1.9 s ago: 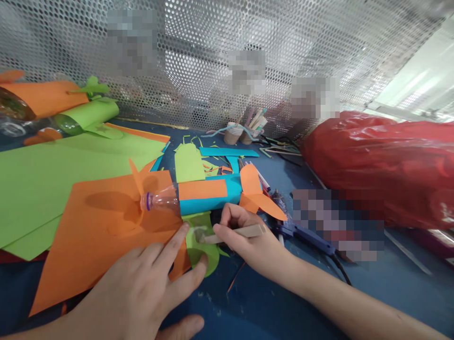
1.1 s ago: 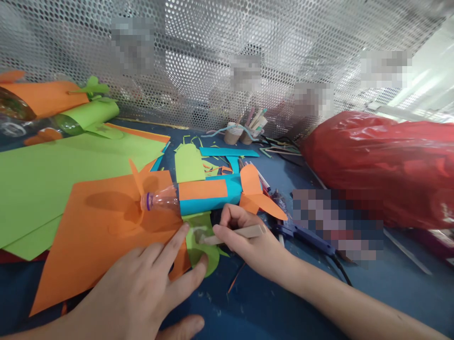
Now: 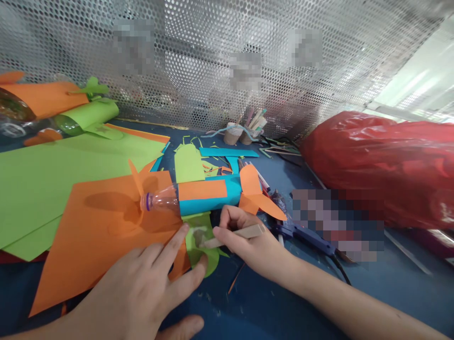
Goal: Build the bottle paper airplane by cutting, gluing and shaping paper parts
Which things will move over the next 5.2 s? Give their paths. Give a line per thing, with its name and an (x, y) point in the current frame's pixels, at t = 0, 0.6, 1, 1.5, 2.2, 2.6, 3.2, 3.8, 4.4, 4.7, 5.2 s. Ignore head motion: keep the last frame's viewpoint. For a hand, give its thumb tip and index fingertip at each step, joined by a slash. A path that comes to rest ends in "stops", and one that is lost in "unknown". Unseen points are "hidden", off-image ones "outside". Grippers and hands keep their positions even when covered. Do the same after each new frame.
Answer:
right hand: (211, 228)/(226, 233) (214, 216)/(227, 231) (213, 233)/(223, 233) (212, 229)/(226, 231) (212, 229)/(226, 234) (212, 230)/(226, 234) (213, 230)/(226, 235) (213, 231)/(227, 235) (213, 229)/(227, 232) stops

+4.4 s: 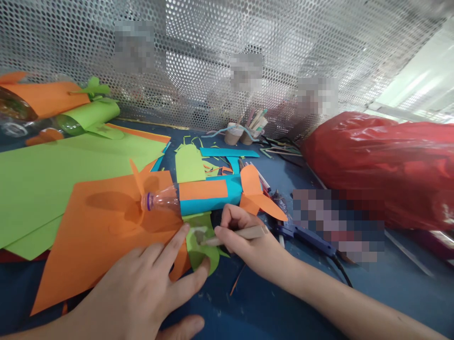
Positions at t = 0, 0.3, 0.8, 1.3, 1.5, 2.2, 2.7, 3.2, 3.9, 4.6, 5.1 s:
right hand: (213, 229)/(228, 232) (213, 228)/(228, 232) (213, 227)/(228, 233) (214, 228)/(228, 233) (215, 227)/(229, 232) (217, 227)/(229, 232) (216, 227)/(227, 232) (215, 229)/(228, 234) (220, 220)/(231, 226) stops

